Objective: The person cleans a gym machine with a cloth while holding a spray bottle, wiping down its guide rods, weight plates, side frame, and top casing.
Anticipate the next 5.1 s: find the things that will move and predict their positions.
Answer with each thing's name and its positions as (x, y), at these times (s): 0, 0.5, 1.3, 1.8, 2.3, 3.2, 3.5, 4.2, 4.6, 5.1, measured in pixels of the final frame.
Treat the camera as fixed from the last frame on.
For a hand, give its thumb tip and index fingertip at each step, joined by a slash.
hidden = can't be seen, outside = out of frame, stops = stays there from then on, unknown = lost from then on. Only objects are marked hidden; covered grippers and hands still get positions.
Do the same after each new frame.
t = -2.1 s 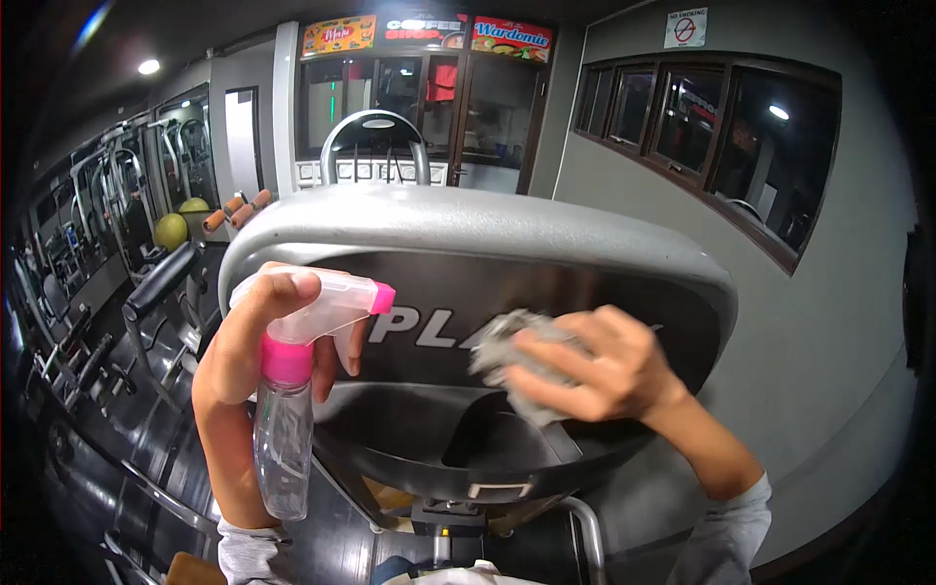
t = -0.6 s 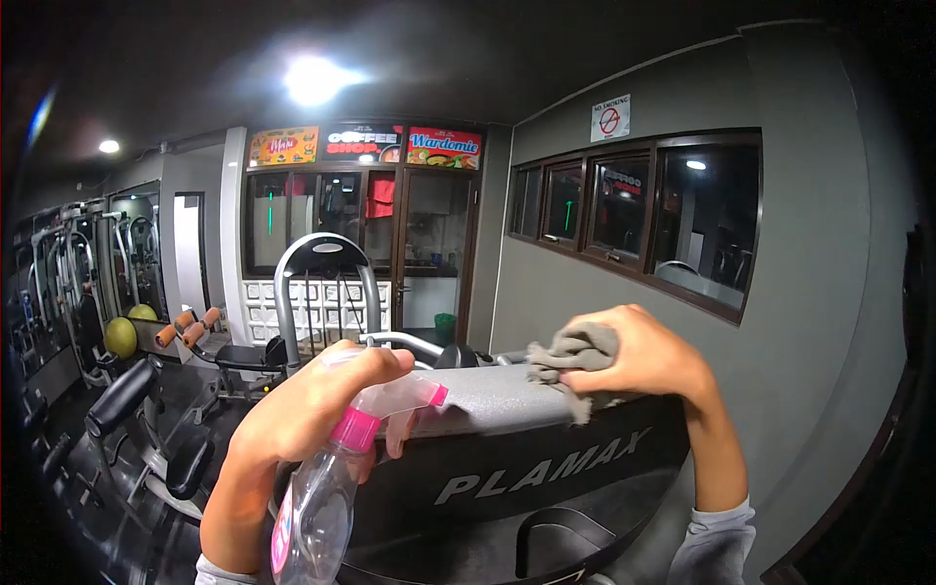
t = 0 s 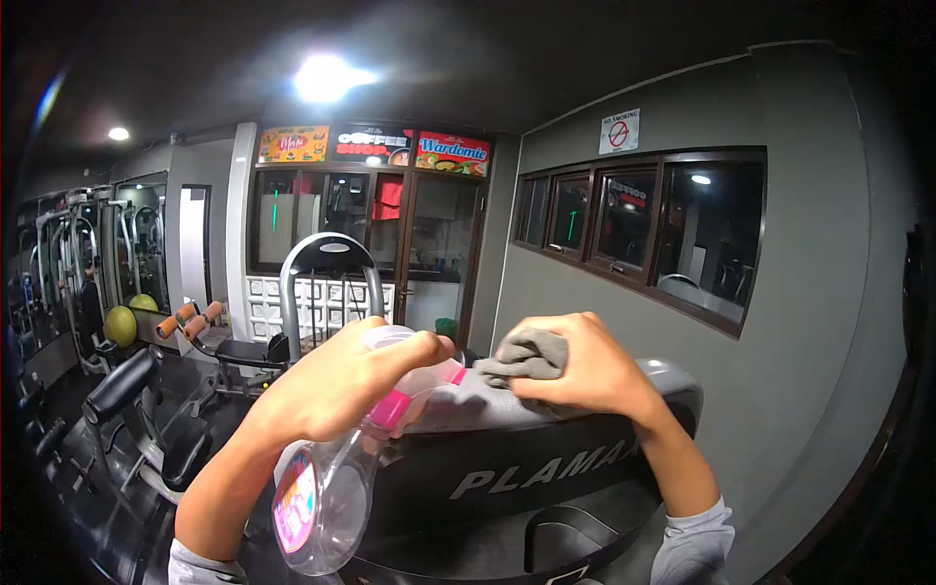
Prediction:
clear spray bottle with pink nozzle: (363, 443) (274, 472) (270, 481) (273, 500) (296, 559) (323, 584) outside outside outside outside
gray cleaning cloth: (524, 361) (562, 374) (516, 441) (550, 460) (537, 480) (454, 535) (530, 534) outside outside outside
left hand: (412, 386)/(440, 346) (340, 381)/(345, 443) (315, 402)/(340, 431) (323, 418)/(338, 465) (345, 496)/(353, 529) (358, 531)/(373, 554) (341, 533)/(362, 558) (331, 543)/(366, 558) (332, 575)/(367, 584) (323, 584)/outside
right hand: (518, 384)/(515, 351) (544, 391)/(552, 360) (485, 443)/(511, 417) (519, 467)/(545, 444) (535, 479)/(532, 471) (457, 558)/(451, 522) (524, 553)/(526, 518) outside/(545, 578) outside outside

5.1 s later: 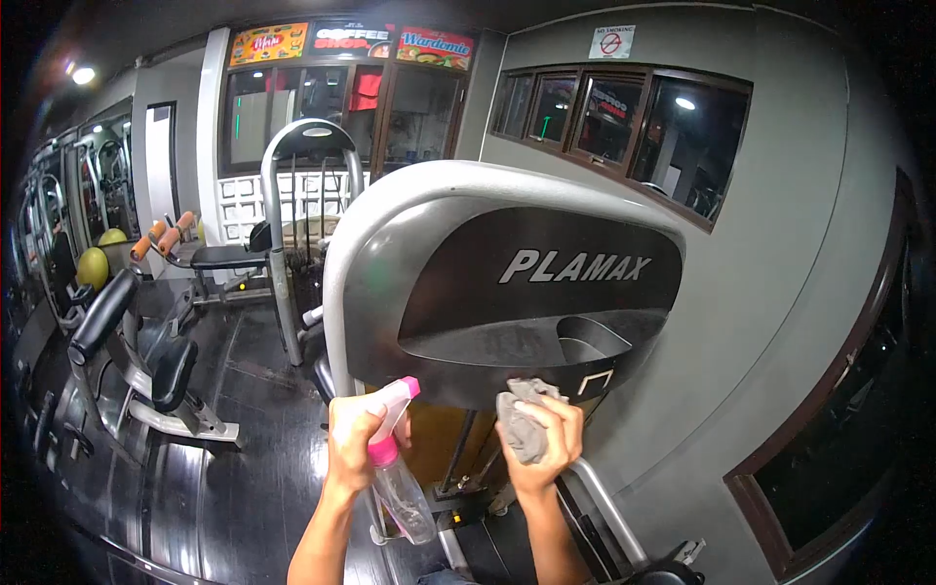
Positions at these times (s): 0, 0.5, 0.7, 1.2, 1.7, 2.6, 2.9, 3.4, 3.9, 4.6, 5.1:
clear spray bottle with pink nozzle: (389, 469) (362, 480) (355, 474) (328, 459) (332, 433) (339, 397) (317, 367) (270, 276) (295, 240) (309, 253) (322, 246)
gray cleaning cloth: (524, 418) (555, 407) (451, 398) (499, 371) (524, 319) (428, 312) (533, 224) (501, 209) (461, 157) (488, 159) (377, 216)
left hand: (376, 407)/(405, 428) (352, 415)/(390, 412) (337, 409)/(380, 410) (311, 392)/(355, 394) (307, 374)/(362, 387) (323, 328)/(364, 347) (290, 275)/(344, 310) (272, 188)/(324, 236) (323, 167)/(355, 231) (338, 183)/(361, 246) (354, 201)/(367, 263)
right hand: (505, 419)/(522, 400) (521, 413)/(539, 388) (458, 402)/(445, 376) (488, 389)/(488, 347) (527, 322)/(509, 305) (431, 308)/(420, 291) (512, 235)/(527, 191) (493, 221)/(495, 179) (440, 164)/(466, 152) (468, 170)/(495, 161) (374, 227)/(396, 189)

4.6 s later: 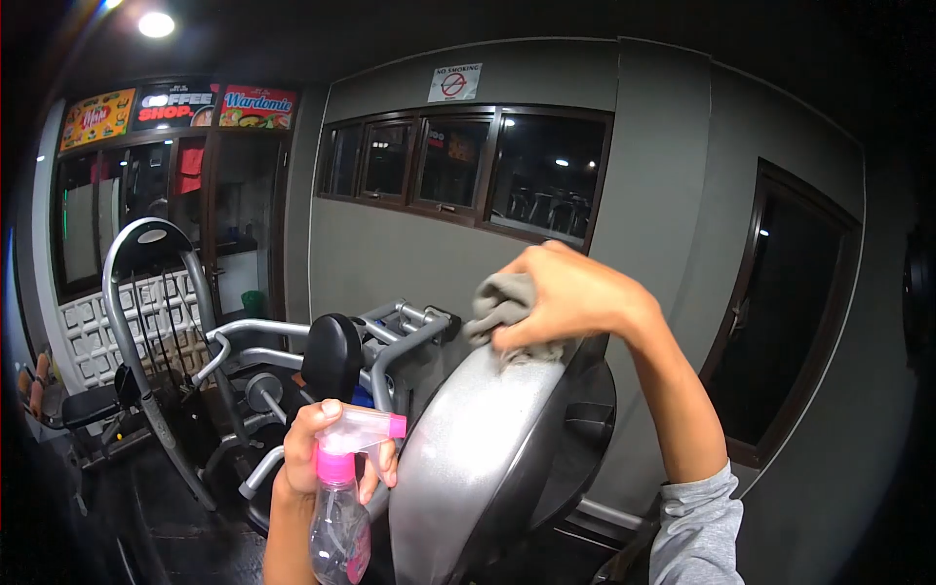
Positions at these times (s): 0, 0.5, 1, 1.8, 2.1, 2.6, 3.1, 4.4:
clear spray bottle with pink nozzle: (338, 497) (340, 476) (339, 481) (334, 546) (344, 559) (355, 561) (362, 570) (349, 519)
gray cleaning cloth: (509, 314) (470, 446) (438, 448) (506, 524) (594, 396) (503, 548) (477, 572) (518, 573)
left hand: (320, 389)/(386, 455) (355, 407)/(407, 470) (355, 410)/(403, 474) (343, 497)/(394, 532) (355, 514)/(400, 542) (348, 512)/(400, 541) (341, 519)/(400, 538) (363, 457)/(403, 487)
right hand: (505, 339)/(501, 307) (472, 459)/(472, 405) (434, 466)/(439, 415) (500, 517)/(502, 500) (565, 397)/(589, 369) (492, 540)/(492, 533) (464, 567)/(459, 561) (477, 555)/(520, 544)

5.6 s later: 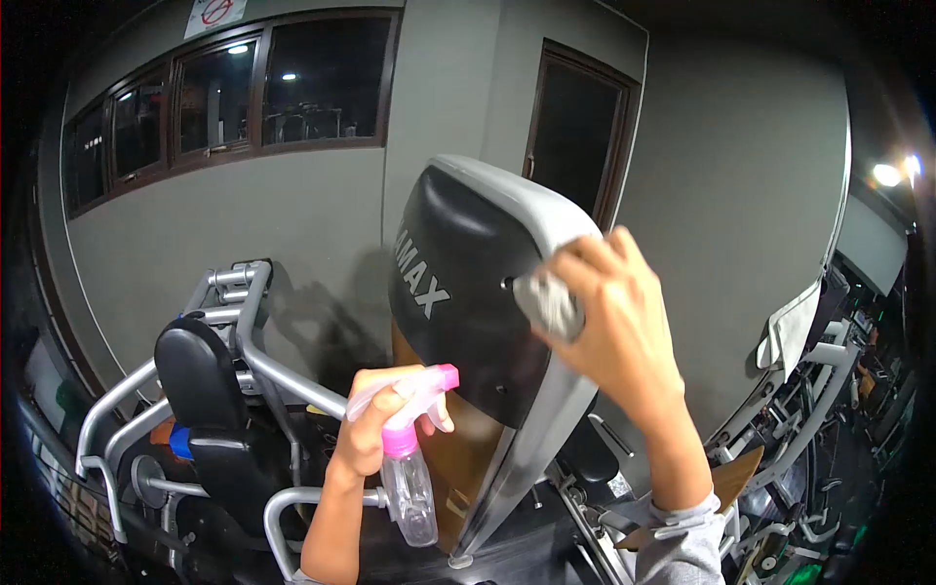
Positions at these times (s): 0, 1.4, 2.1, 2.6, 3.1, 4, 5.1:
clear spray bottle with pink nozzle: (404, 459) (388, 256) (357, 259) (338, 267) (330, 263) (334, 265) (347, 268)
gray cleaning cloth: (548, 303) (473, 215) (422, 205) (444, 192) (416, 245) (391, 308) (451, 201)
left hand: (402, 384)/(447, 393) (396, 188)/(409, 214) (367, 199)/(387, 224) (344, 213)/(370, 237) (337, 210)/(364, 233) (348, 213)/(369, 237) (360, 219)/(393, 242)
right hand: (556, 316)/(555, 276) (490, 225)/(468, 188) (436, 205)/(426, 188) (457, 194)/(447, 175) (423, 240)/(421, 233) (397, 313)/(397, 301) (456, 202)/(454, 188)

